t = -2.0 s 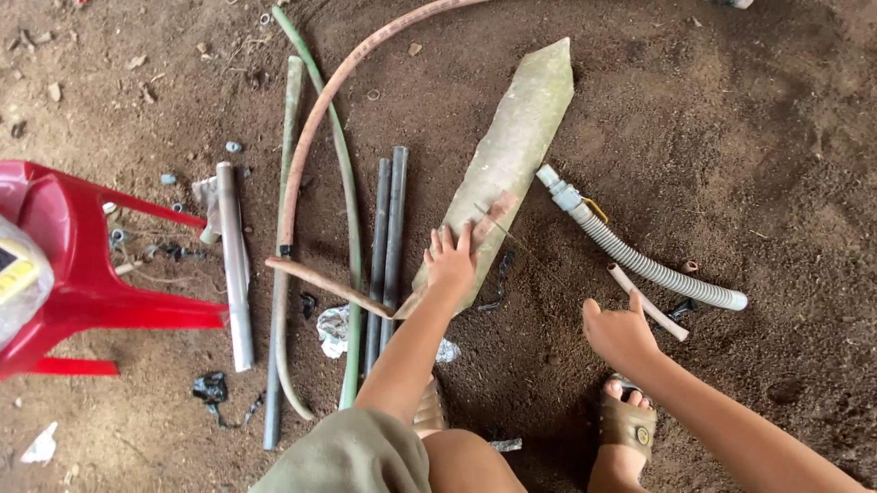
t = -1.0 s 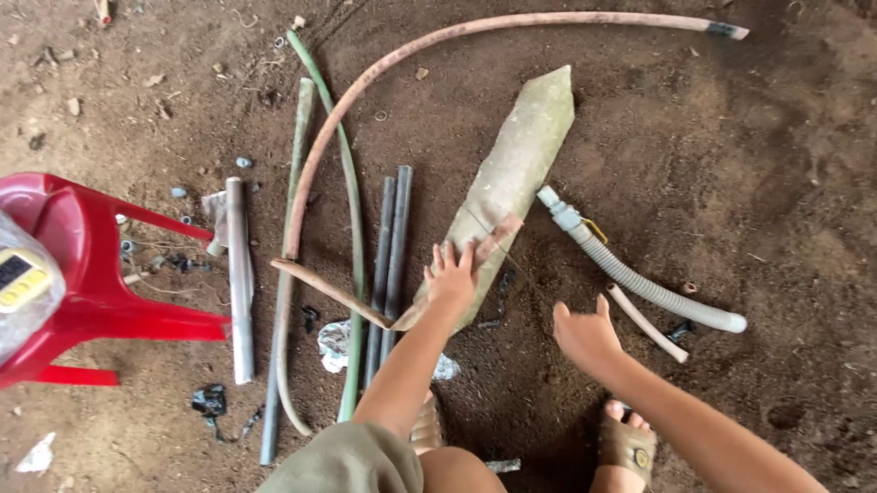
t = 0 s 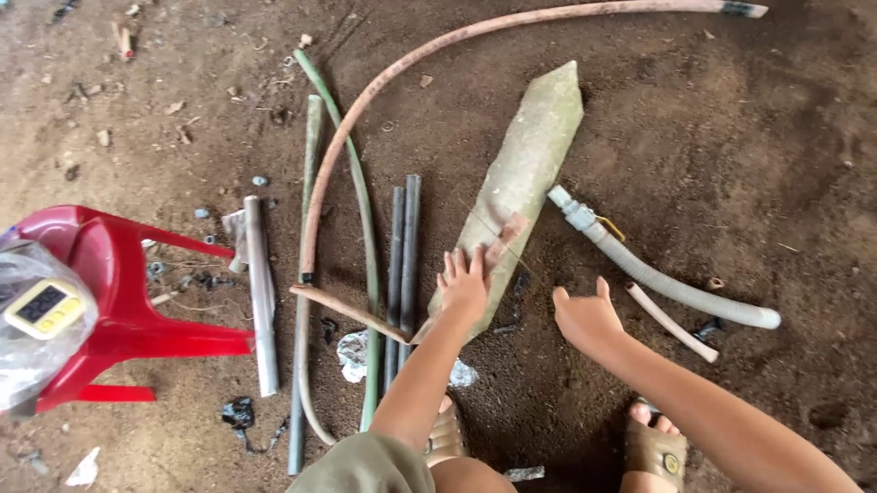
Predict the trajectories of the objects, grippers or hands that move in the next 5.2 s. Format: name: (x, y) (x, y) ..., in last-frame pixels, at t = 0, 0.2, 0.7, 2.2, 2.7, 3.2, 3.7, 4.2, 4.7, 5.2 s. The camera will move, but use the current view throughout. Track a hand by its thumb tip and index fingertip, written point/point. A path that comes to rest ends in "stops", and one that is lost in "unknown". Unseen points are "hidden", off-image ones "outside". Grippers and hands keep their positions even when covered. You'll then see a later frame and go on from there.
hacksaw blade with taped handle: (521, 262) (535, 278) (514, 256) (515, 254) (533, 277) (496, 236) (542, 287) (491, 237) (545, 284) (516, 259)
right hand: (579, 317)/(568, 302) (603, 350)/(597, 341) (569, 313)/(561, 298) (573, 311)/(558, 294) (598, 336)/(587, 324) (550, 292)/(542, 286) (601, 349)/(601, 346) (546, 284)/(538, 275) (602, 345)/(598, 338) (570, 313)/(561, 304)

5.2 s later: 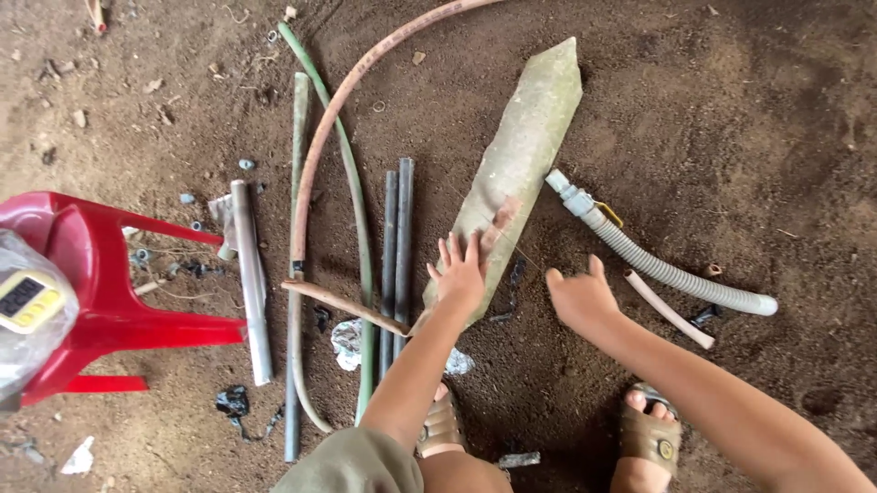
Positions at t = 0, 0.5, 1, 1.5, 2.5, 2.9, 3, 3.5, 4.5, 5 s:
hacksaw blade with taped handle: (515, 244) (519, 252) (525, 257) (517, 245) (487, 214) (539, 264) (546, 266) (492, 220) (518, 247) (516, 244)
right hand: (573, 296)/(563, 288) (582, 312)/(570, 297) (588, 313)/(577, 304) (573, 297)/(561, 284) (550, 270)/(537, 260) (613, 332)/(605, 322) (617, 337)/(611, 331) (560, 280)/(549, 266) (597, 303)/(582, 287) (584, 306)/(572, 290)

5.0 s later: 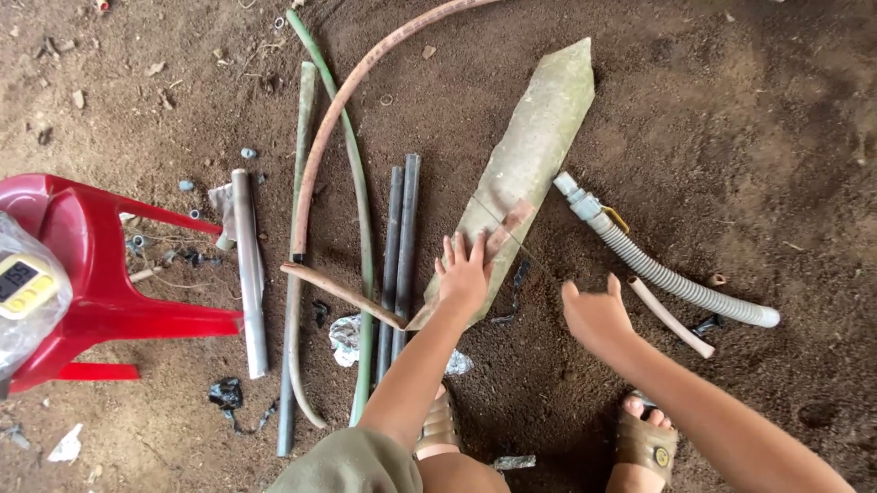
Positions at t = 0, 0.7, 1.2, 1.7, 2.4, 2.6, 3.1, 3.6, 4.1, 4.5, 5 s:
bent pinkish-brown hose piece: (411, 325) (412, 327) (412, 325) (413, 326) (416, 324) (414, 326) (399, 330) (404, 335) (396, 285) (398, 312) (403, 323)
hacksaw blade with taped handle: (523, 246) (518, 244) (540, 266) (531, 254) (547, 263) (549, 269) (548, 278) (520, 239) (535, 264) (524, 243) (520, 242)
left hand: (493, 260)/(481, 231) (491, 261)/(479, 231) (492, 262)/(479, 232) (493, 261)/(480, 230) (495, 259)/(482, 228) (483, 281)/(479, 230) (487, 281)/(466, 231) (492, 292)/(470, 234) (494, 282)/(487, 235) (497, 272)/(475, 228) (500, 275)/(474, 227)
right hand: (590, 312)/(577, 295) (582, 302)/(571, 287) (603, 326)/(592, 309) (595, 316)/(580, 301) (608, 334)/(604, 313) (622, 346)/(615, 314) (612, 336)/(612, 315) (562, 302)/(562, 275) (582, 327)/(583, 294) (580, 313)/(578, 279) (561, 300)/(568, 298)

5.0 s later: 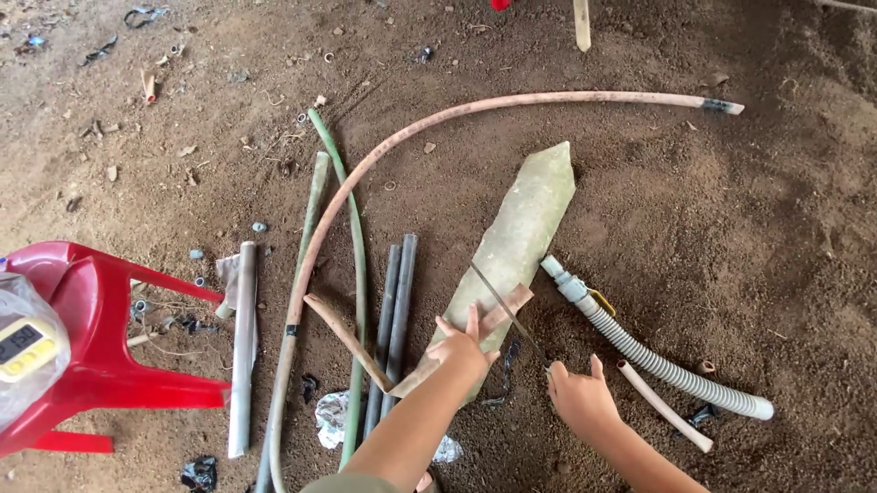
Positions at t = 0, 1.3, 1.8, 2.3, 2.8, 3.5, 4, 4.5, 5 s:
hacksaw blade with taped handle: (515, 319) (539, 343) (528, 329) (523, 325) (547, 349) (534, 336) (525, 337) (520, 327) (530, 342)
left hand: (496, 349)/(473, 302) (504, 359)/(475, 302) (503, 361)/(476, 301) (502, 360)/(475, 301) (503, 362)/(475, 300) (500, 360)/(473, 301) (493, 363)/(472, 307) stops
right hand: (554, 379)/(561, 378) (580, 426)/(588, 418) (574, 408)/(579, 387) (571, 406)/(576, 387) (599, 431)/(608, 428) (598, 418)/(594, 396) (591, 423)/(577, 381) (573, 403)/(563, 380) (607, 423)/(578, 391)

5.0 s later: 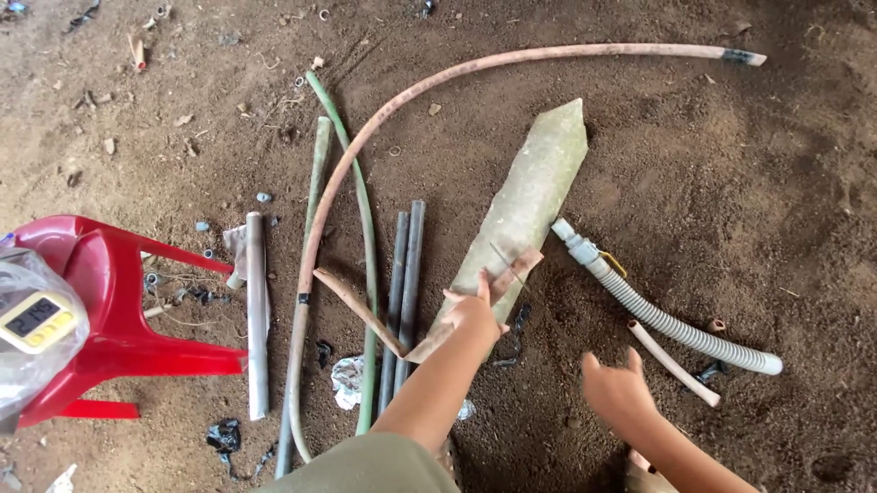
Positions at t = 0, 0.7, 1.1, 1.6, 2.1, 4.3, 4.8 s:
bent pinkish-brown hose piece: (414, 356) (414, 349) (413, 350) (419, 354) (418, 357) (438, 459) (438, 459)
hacksaw blade with taped handle: (543, 301) (543, 302) (525, 285) (545, 301) (533, 285) (604, 389) (604, 389)
right hand: (622, 378)/(592, 348) (603, 392)/(598, 352) (582, 360)/(574, 323) (614, 386)/(605, 349) (588, 360)/(577, 334) unknown

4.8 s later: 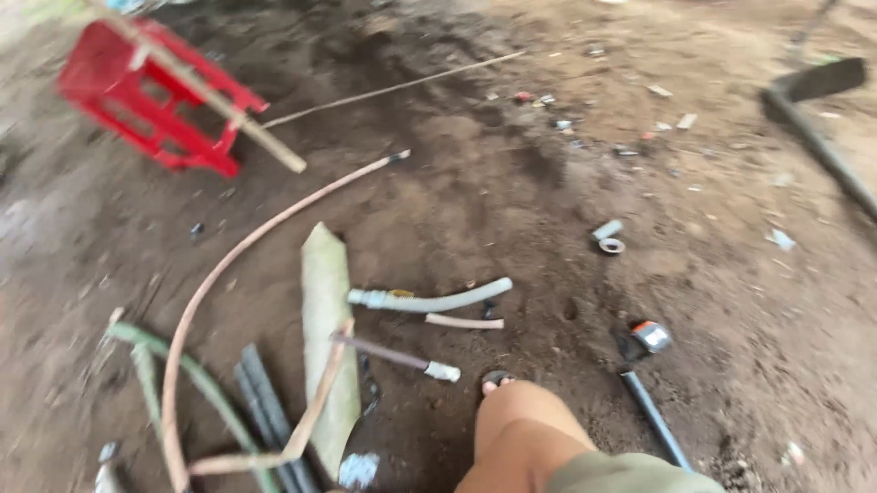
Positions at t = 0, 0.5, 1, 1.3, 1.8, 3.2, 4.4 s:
bent pinkish-brown hose piece: (290, 455) (290, 455) (275, 480) (261, 491) outside outside outside
hacksaw blade with taped handle: (395, 356) (395, 356) (395, 356) (395, 356) (361, 392) (296, 340) (295, 368)

